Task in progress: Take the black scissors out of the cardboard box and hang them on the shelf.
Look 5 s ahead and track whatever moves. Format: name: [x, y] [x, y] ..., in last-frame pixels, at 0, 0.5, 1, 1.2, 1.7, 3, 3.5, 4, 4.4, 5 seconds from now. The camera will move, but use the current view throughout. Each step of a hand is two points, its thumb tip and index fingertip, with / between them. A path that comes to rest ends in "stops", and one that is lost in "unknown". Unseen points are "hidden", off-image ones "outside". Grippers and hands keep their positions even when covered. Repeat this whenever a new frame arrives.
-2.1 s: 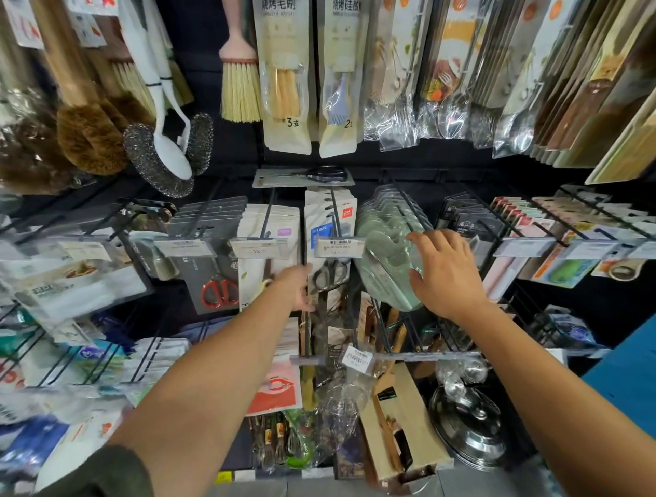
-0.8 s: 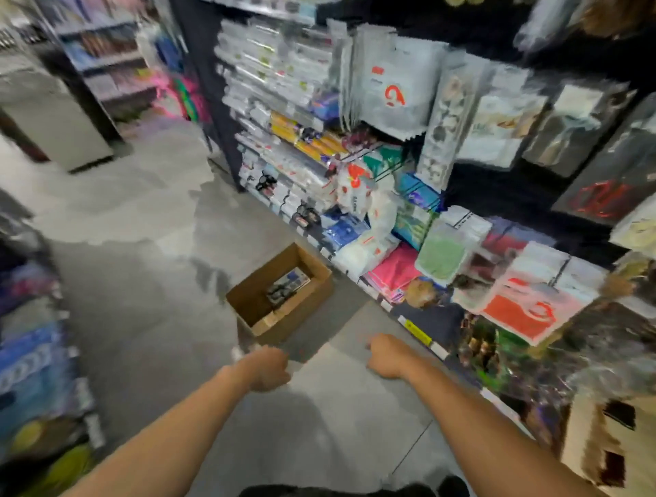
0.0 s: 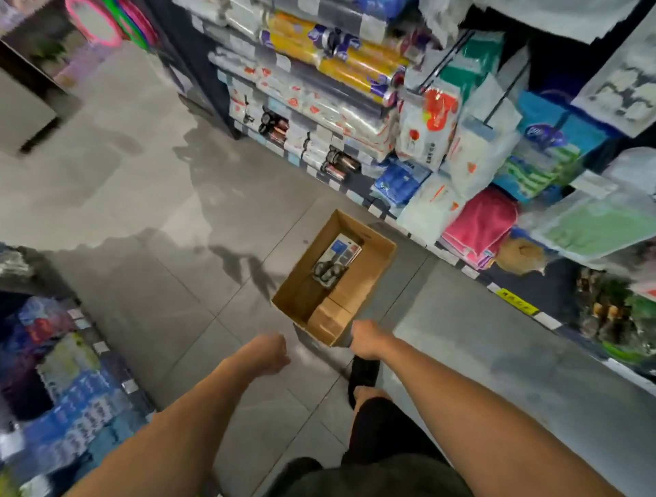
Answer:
black scissors in blister pack: [336, 260] [336, 260] [336, 260] [335, 259] [347, 264] [342, 255] [310, 212] [490, 427] outside hidden
black scissors in blister pack: hidden hidden hidden hidden [332, 250] [314, 236] [295, 145] [413, 253] outside outside
left hand: [289, 354]/[285, 349] [295, 272]/[294, 275] [316, 277]/[314, 282] [318, 277]/[317, 279] [315, 263]/[319, 265] [308, 225]/[308, 230] [292, 125]/[288, 124] [408, 221]/[422, 218] [649, 447]/outside outside
right hand: [359, 344]/[358, 342] [333, 275]/[332, 274] [328, 267]/[338, 270] [328, 269]/[339, 272] [342, 267]/[340, 266] [348, 262]/[343, 262] [336, 236]/[333, 228] [528, 449]/[533, 430] outside unknown

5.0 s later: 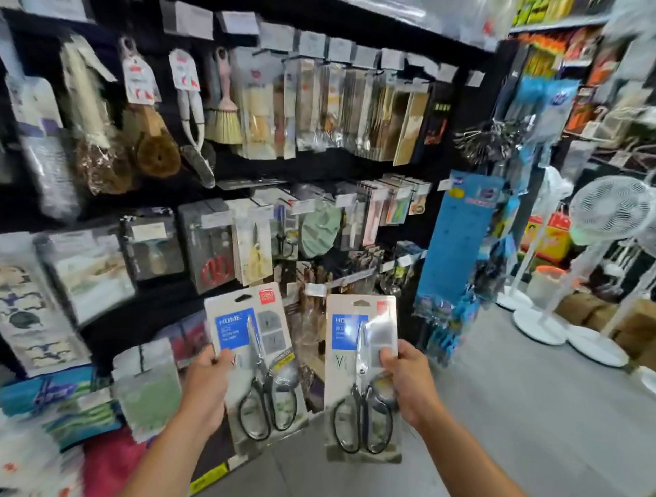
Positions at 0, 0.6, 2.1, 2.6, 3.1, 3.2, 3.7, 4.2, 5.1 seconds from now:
black scissors in blister pack: [362, 377] [342, 276] [296, 220] [287, 214] [290, 199] stops
black scissors in blister pack: [257, 366] [268, 309] [271, 273] [274, 278] [294, 256] [299, 248] [305, 238] [308, 235] [309, 233]
left hand: [230, 350]/[236, 344] [243, 296]/[250, 295] [250, 265]/[255, 260] [252, 269]/[258, 267] [277, 248]/[282, 247] [281, 241]/[284, 239] [292, 227]/[285, 232] [297, 223]/[291, 229] [292, 224]/[295, 226]
right hand: [379, 353]/[369, 346] [347, 262]/[342, 264] [300, 220]/[298, 219] [295, 221]/[295, 224] [345, 285]/[349, 284] [357, 301]/[360, 299] [351, 308]/[369, 309] [355, 289]/[355, 293] [347, 234]/[345, 226]

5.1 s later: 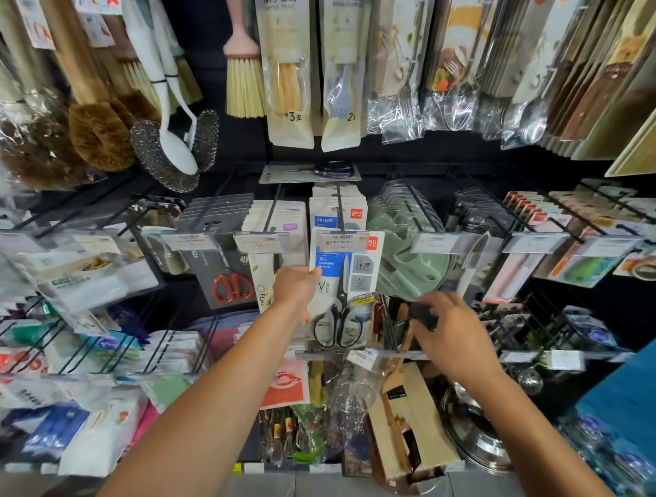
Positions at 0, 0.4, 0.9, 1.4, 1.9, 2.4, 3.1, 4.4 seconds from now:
left hand: [321, 267]/[319, 274] [322, 271]/[321, 276] [317, 268]/[317, 273] [315, 267]/[316, 272] [309, 282]/[309, 289] [315, 273]/[316, 278] [313, 274]/[314, 282] [318, 265]/[316, 271]
right hand: [411, 320]/[417, 297] [414, 263]/[431, 218] [413, 265]/[426, 227] [415, 264]/[426, 229] [415, 264]/[427, 231] [415, 263]/[426, 228] [350, 244]/[359, 228] [356, 249]/[369, 231]

